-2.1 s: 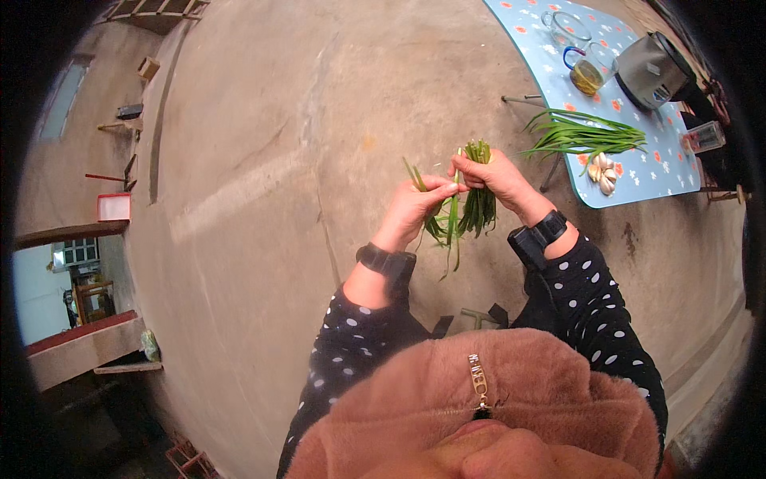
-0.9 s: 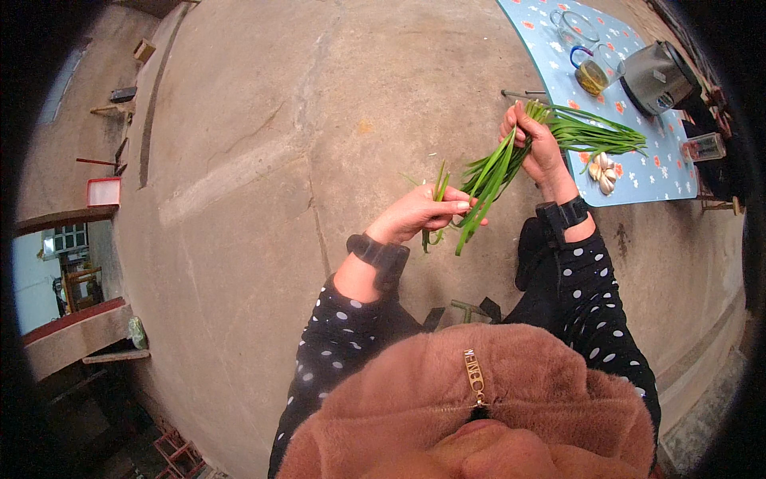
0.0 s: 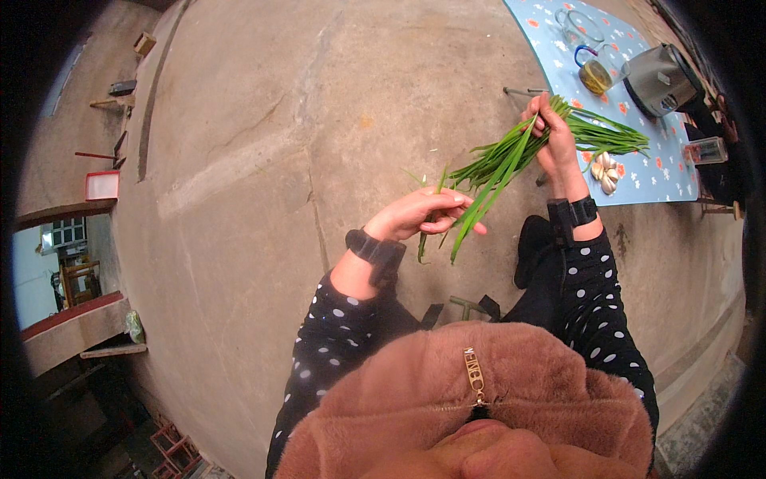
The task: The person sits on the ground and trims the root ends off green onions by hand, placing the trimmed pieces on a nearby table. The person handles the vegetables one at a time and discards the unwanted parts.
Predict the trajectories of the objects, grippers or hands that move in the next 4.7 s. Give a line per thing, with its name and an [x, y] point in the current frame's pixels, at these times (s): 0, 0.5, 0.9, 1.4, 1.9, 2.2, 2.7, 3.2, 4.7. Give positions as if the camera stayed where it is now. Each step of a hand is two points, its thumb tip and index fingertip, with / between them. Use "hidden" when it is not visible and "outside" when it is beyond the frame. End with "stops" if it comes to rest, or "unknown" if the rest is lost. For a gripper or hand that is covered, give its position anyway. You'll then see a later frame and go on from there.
bunch of green onions: [512, 153] [497, 177] [481, 189] [491, 180] [503, 179] [506, 179] [522, 162] [520, 160] [491, 169]
single green onion stalk: hidden hidden hidden [451, 174] [465, 164] [467, 159] [483, 157] [480, 163] [460, 163]
wilted green onion leaf scraps: [431, 213] [424, 197] [431, 203] [429, 201] [411, 193] [418, 198] [414, 199] [410, 198] hidden
left hand: [462, 201]/[479, 209] [449, 177]/[461, 174] [461, 186]/[469, 189] [441, 156]/[464, 168] [428, 152]/[444, 158] [448, 170]/[466, 183] [446, 197]/[463, 193] [430, 177]/[437, 171] [458, 178]/[448, 148]
right hand: [543, 93]/[533, 111] [502, 120]/[492, 143] [451, 159]/[452, 165] [469, 137]/[474, 143] [495, 120]/[494, 127] [505, 111]/[506, 120] [530, 99]/[528, 107] [517, 108]/[515, 113] [476, 127]/[481, 130]

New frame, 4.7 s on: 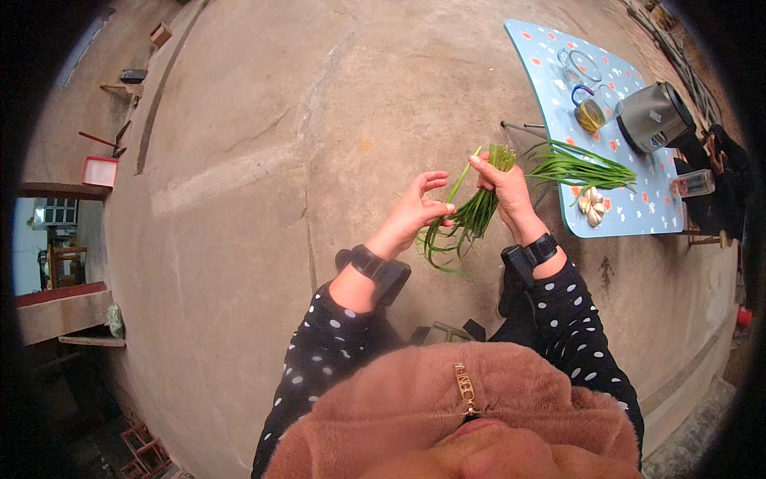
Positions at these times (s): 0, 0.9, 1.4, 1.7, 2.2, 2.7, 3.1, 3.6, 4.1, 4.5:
bunch of green onions: [483, 199] [475, 207] [460, 176] [463, 174] [462, 172] [461, 172] [461, 177] [474, 198] [473, 200] [480, 189]
single green onion stalk: [455, 192] [436, 204] [438, 187] [436, 193] [434, 195] [431, 202] [429, 212] [436, 208] [437, 210] [432, 206]
left hand: [452, 206]/[445, 177] [441, 194]/[438, 187] [435, 188]/[435, 184] [437, 190]/[436, 186] [436, 189]/[435, 188] [433, 186]/[437, 192] [423, 185]/[431, 171] [445, 195]/[446, 177] [445, 195]/[445, 180] [438, 188]/[441, 182]
right hand: [473, 159]/[477, 161] [456, 167]/[460, 169] [439, 182]/[441, 179] [442, 179]/[447, 179] [440, 181]/[445, 177] [442, 179]/[446, 178] [445, 180]/[449, 182] [449, 187]/[449, 186] [451, 187]/[450, 186] [456, 185]/[459, 174]

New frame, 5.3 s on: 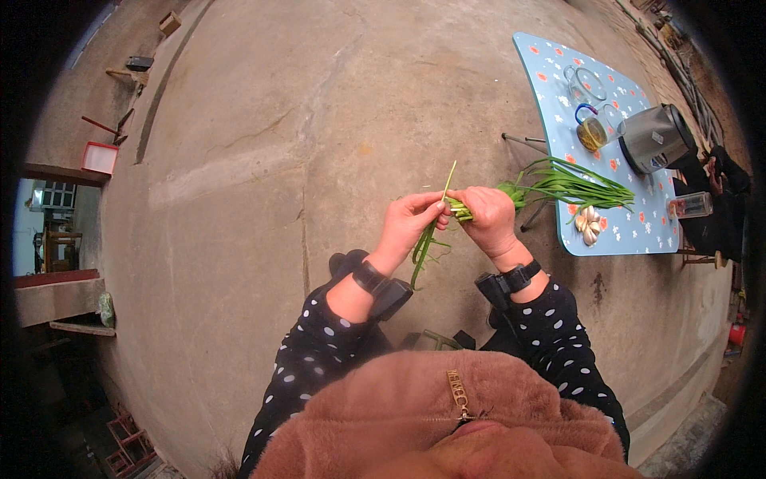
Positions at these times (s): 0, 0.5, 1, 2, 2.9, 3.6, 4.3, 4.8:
bunch of green onions: [479, 204] [468, 206] [483, 194] [471, 220] [463, 227] [476, 268] [465, 240] [455, 216]
single green onion stalk: [433, 223] [434, 223] [436, 221] [429, 216] [436, 222] [432, 250] [430, 231] [426, 210]
left hand: [441, 204]/[448, 194] [443, 205]/[449, 196] [443, 207]/[449, 198] [432, 202]/[438, 196] [444, 211]/[440, 208] [445, 239]/[449, 238] [435, 222]/[440, 227] [426, 210]/[430, 216]
right hand: [453, 206]/[454, 197] [453, 206]/[459, 193] [469, 191]/[474, 178] [449, 194]/[450, 192] [446, 201]/[452, 203] [452, 232]/[457, 233] [446, 214]/[447, 215] [439, 202]/[441, 200]

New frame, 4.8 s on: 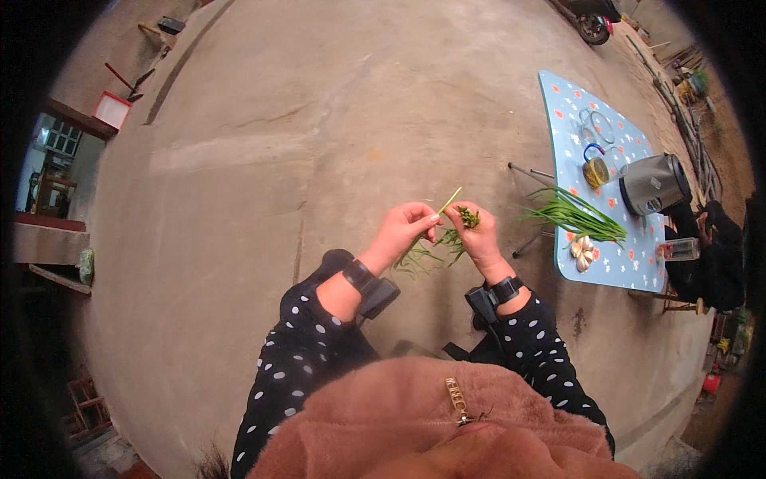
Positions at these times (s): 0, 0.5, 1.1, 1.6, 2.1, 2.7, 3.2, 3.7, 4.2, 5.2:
bunch of green onions: [462, 228] [491, 209] [475, 229] [464, 240] [480, 226] [463, 246] [454, 256] [447, 259] [477, 256] [489, 256]
single green onion stalk: [436, 217] [435, 223] [428, 222] [434, 234] [442, 229] [442, 246] hidden hidden hidden hidden
left hand: [437, 216]/[439, 223] [439, 223]/[442, 228] [431, 212]/[435, 219] [447, 218]/[449, 225] [448, 221]/[450, 229] [456, 222]/[458, 232] [473, 265]/[474, 259] [466, 239]/[463, 253] [461, 223]/[479, 255] [452, 215]/[483, 240]
right hand: [449, 211]/[451, 210] [474, 192]/[478, 191] [455, 202]/[453, 200] [456, 205]/[452, 208] [503, 180]/[487, 183] [474, 196]/[461, 210] [468, 202]/[457, 218] [464, 203]/[454, 213] [506, 186]/[502, 206] [537, 182]/[532, 191]

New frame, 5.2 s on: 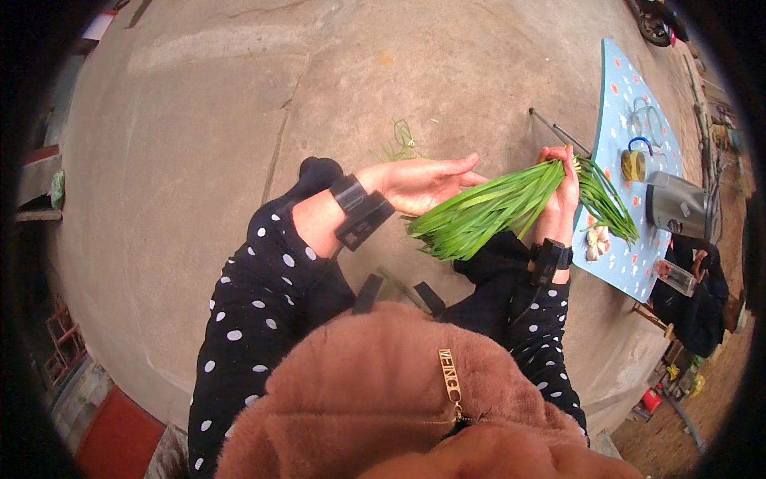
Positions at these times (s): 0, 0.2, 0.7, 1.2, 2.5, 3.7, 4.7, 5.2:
bunch of green onions: [497, 206] [498, 200] [504, 194] [506, 189] [501, 181] [499, 188] [494, 205] [486, 197]
left hand: [476, 153]/[502, 192] [480, 181]/[501, 173] [480, 190]/[495, 180] [473, 190]/[467, 191] [458, 157]/[454, 147] [475, 177]/[483, 173] [483, 160]/[514, 210] [467, 144]/[510, 192]

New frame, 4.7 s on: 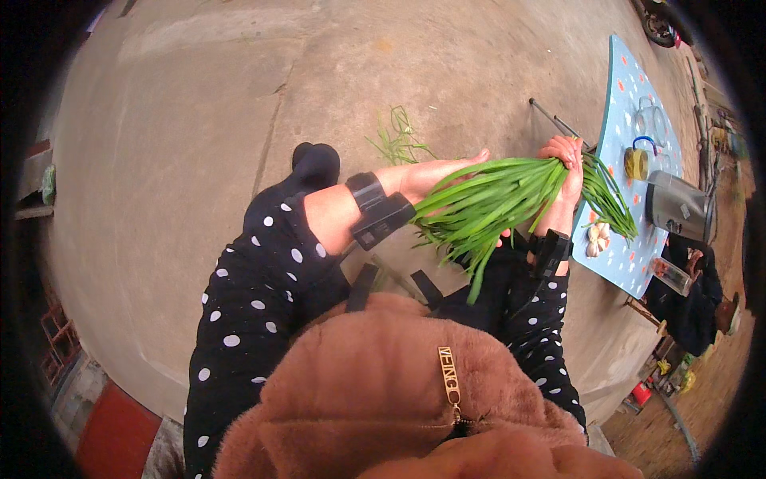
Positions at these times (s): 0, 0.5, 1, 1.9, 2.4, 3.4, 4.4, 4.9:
bunch of green onions: [497, 198] [488, 188] [487, 192] [489, 196] [471, 184] [425, 175] [444, 169] [433, 141]
left hand: [489, 151]/[518, 203] [473, 134]/[514, 185] [481, 146]/[516, 190] [462, 155]/[480, 114] [483, 181]/[484, 149] [421, 184]/[423, 161] [432, 167]/[439, 154] [455, 159]/[452, 146]
right hand: [580, 135]/[577, 156] [585, 142]/[572, 148] [588, 146]/[574, 147] [523, 137]/[509, 152] [480, 141]/[462, 154] [462, 220]/[463, 193] [470, 213]/[469, 189] [476, 172]/[477, 134]

